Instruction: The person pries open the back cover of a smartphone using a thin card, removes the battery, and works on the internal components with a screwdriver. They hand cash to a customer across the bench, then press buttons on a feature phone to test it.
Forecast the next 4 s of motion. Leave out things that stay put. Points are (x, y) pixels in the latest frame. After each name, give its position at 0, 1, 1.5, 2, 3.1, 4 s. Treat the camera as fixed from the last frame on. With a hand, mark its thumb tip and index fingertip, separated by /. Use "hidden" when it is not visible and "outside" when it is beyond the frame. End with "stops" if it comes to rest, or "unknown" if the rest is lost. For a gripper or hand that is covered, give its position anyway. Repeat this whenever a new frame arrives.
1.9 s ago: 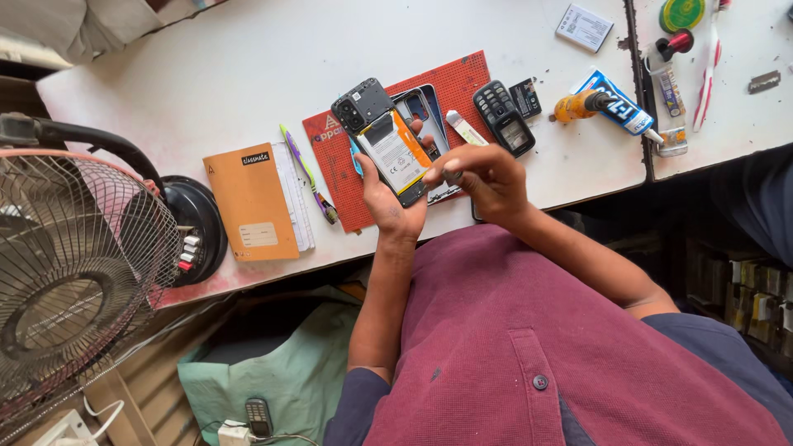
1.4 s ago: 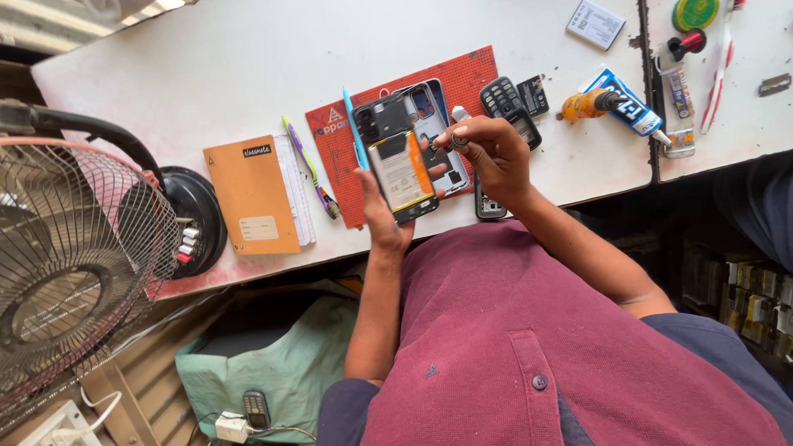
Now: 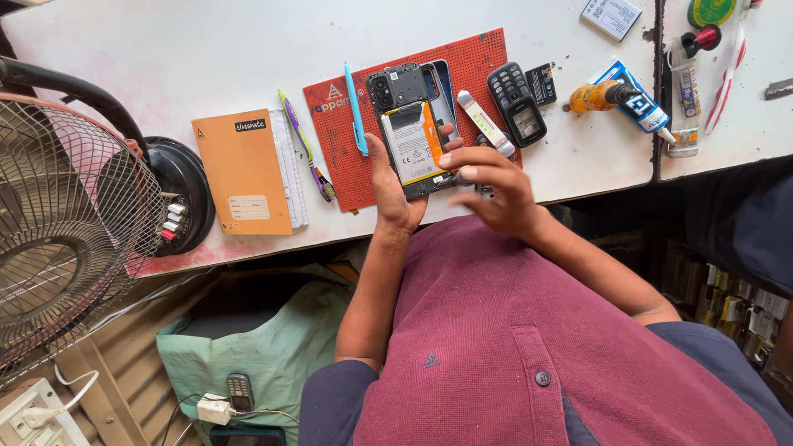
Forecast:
small black phone speaker cover: (429, 186) (406, 180) (408, 175) (419, 173) (430, 171) (420, 186)
left hand: (364, 140)/(422, 113) (362, 126)/(409, 106) (361, 122)/(405, 100) (366, 122)/(417, 99) (371, 124)/(417, 98) (360, 138)/(417, 117)
right hand: (454, 198)/(472, 171) (431, 196)/(440, 183) (433, 191)/(443, 170) (451, 175)/(460, 164) (472, 157)/(473, 140) (486, 152)/(487, 139)

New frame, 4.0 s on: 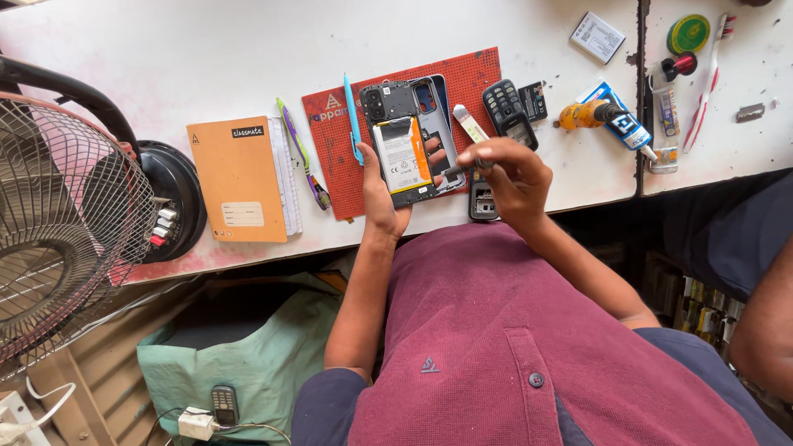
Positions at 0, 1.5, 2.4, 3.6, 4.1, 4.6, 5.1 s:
opened smartphone with exposed battery: (398, 145) (402, 137) (412, 135) (389, 135) (376, 138) (390, 137) (390, 138)
precision screwdriver: (472, 167) (455, 192) (465, 185) (441, 176) (490, 125) (472, 161) (459, 170)
left hand: (357, 148)/(412, 128) (367, 139)/(417, 121) (378, 138)/(426, 120) (357, 144)/(400, 118) (343, 148)/(385, 119) (354, 145)/(403, 119) (355, 145)/(403, 119)
right hand: (480, 164)/(482, 152) (459, 196)/(470, 183) (473, 190)/(477, 176) (435, 182)/(433, 155) (484, 137)/(497, 108) (465, 163)/(493, 152) (443, 177)/(471, 164)

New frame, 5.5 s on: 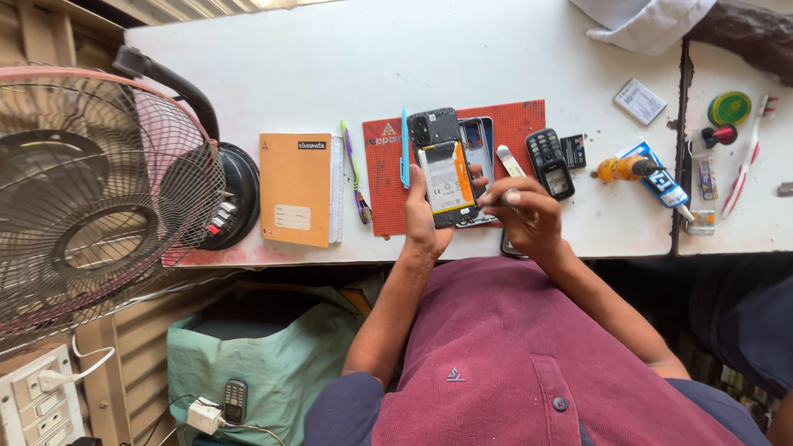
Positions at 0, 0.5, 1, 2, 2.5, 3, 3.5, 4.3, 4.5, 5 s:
opened smartphone with exposed battery: (442, 167) (451, 166) (447, 164) (436, 170) (449, 166) (458, 165) (459, 160) (458, 153) (460, 153) (464, 158)
precision screwdriver: (496, 203) (490, 194) (495, 194) (505, 172) (488, 207) (479, 206) (474, 203) (467, 197) (462, 196) (469, 199)
small black phone speaker cover: (456, 217) (461, 212) (459, 211) (446, 220) (457, 215) (463, 217) (463, 211) (464, 201) stops
left hand: (408, 168)/(456, 154) (417, 163)/(464, 150) (413, 162)/(460, 148) (408, 169)/(452, 157) (405, 166)/(462, 153) (410, 164)/(473, 152) (416, 154)/(478, 144) (420, 145)/(474, 136) (423, 145)/(477, 136) (428, 150)/(479, 140)
right hand: (486, 208)/(511, 194) (497, 198)/(504, 188) (502, 196)/(507, 183) (515, 173)/(518, 160) (507, 203)/(514, 192) (494, 205)/(508, 194) (454, 220)/(481, 198) (461, 205)/(476, 180) (469, 199)/(478, 178) (476, 201)/(484, 187)

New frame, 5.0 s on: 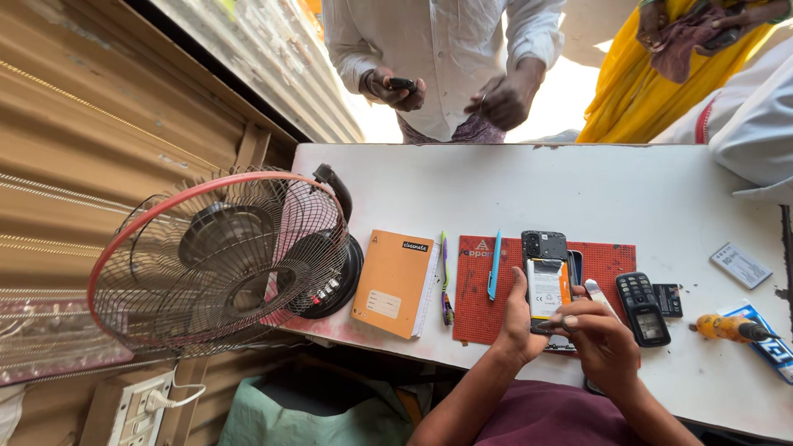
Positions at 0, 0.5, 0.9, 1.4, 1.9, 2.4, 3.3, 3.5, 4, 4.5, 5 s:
opened smartphone with exposed battery: (546, 282) (548, 284) (548, 283) (545, 282) (518, 296) (528, 294) (528, 287) (530, 287) (540, 291) (538, 288) (508, 280)
precision screwdriver: (551, 323) (556, 324) (557, 326) (567, 325) (591, 309) (611, 314) (648, 370) (625, 355) (605, 334) (634, 329) (642, 338)
small black phone speaker cover: (546, 328) (548, 330) (547, 331) (545, 335) (521, 346) (529, 345) (533, 343) (535, 345) (542, 349) (543, 347) (517, 336)
left hand: (511, 269)/(563, 269) (512, 271)/(561, 271) (512, 269)/(564, 269) (508, 272)/(562, 276) (482, 284)/(533, 284) (489, 285)/(542, 286) (484, 280)/(543, 279) (487, 282)/(546, 278) (496, 287)/(561, 291) (500, 284)/(557, 282) (475, 281)/(523, 271)
right hand: (558, 327)/(570, 314) (562, 332)/(571, 316) (564, 331)/(574, 312) (585, 331)/(593, 319) (609, 312)/(624, 303) (613, 319)/(626, 303) (626, 381)/(620, 377) (601, 359)/(603, 346) (581, 337)/(583, 328) (613, 329)/(609, 325) (635, 348)/(651, 336)

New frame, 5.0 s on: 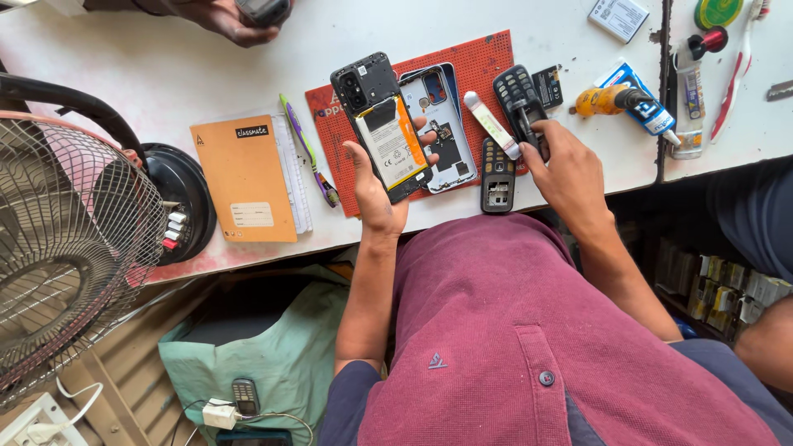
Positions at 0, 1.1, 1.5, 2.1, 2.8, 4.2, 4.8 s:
opened smartphone with exposed battery: (382, 128) (407, 124) (409, 123) (408, 128) (386, 113) (365, 177) (368, 163)
precision screwdriver: (529, 134) (511, 210) (508, 191) (497, 222) (506, 143) (472, 122) hidden
intact black feature phone: (330, 22) (330, 22) (330, 22) (330, 22) (330, 22) (347, 31) (476, 146)
small black phone speaker cover: (410, 186) (437, 187) (438, 189) (435, 175) (422, 172) (430, 144) (430, 144)
left hand: (344, 145)/(397, 109) (365, 134)/(420, 99) (368, 135)/(423, 102) (374, 134)/(422, 103) (397, 136)/(395, 107) (354, 189)/(375, 156) (353, 181)/(383, 147)
right hand: (524, 147)/(537, 129) (485, 215)/(498, 197) (482, 201)/(498, 182) (470, 216)/(484, 210) (482, 146)/(485, 135) (368, 44)/outside (473, 164)/(478, 92)

